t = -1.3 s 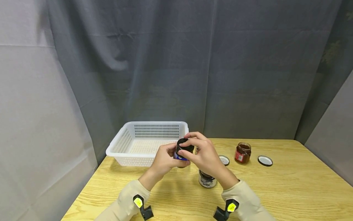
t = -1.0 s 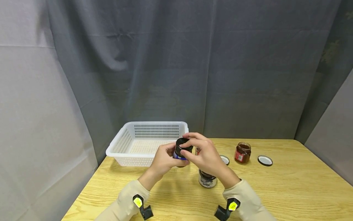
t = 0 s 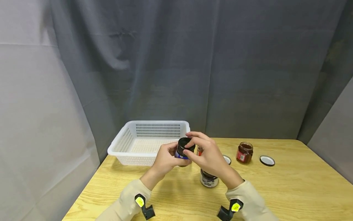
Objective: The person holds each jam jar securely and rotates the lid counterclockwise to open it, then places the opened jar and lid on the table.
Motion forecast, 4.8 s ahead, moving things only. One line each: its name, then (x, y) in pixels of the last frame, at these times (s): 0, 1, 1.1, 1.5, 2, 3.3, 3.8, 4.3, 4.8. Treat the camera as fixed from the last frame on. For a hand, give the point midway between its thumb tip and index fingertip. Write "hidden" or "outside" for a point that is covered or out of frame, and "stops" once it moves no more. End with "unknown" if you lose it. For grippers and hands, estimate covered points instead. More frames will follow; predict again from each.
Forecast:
dark jam jar with blue label: (183, 155) (184, 156) (183, 156) (184, 156) (185, 157) (184, 151) (185, 151) (191, 153) (203, 155)
black jar lid with white underside: (186, 143) (189, 144) (188, 144) (189, 144) (191, 146) (199, 142) (201, 143) (211, 147) (228, 148)
left hand: (195, 152) (196, 153) (196, 153) (196, 154) (197, 155) (195, 152) (195, 151) (201, 152) (212, 155)
right hand: (190, 149) (188, 147) (188, 147) (190, 148) (191, 142) (202, 139) (206, 140) (219, 148) (235, 150)

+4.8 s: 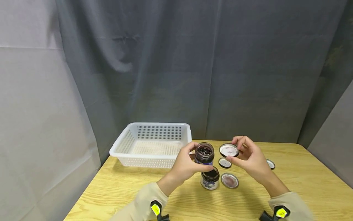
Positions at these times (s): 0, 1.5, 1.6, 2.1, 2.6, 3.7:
dark jam jar with blue label: (204, 157) (257, 179) stops
black jar lid with white underside: (229, 150) (278, 175) (278, 177) (277, 181) (277, 183) (279, 185)
left hand: (213, 157) (264, 177) stops
right hand: (235, 152) (281, 179) (281, 180) (278, 182) stops

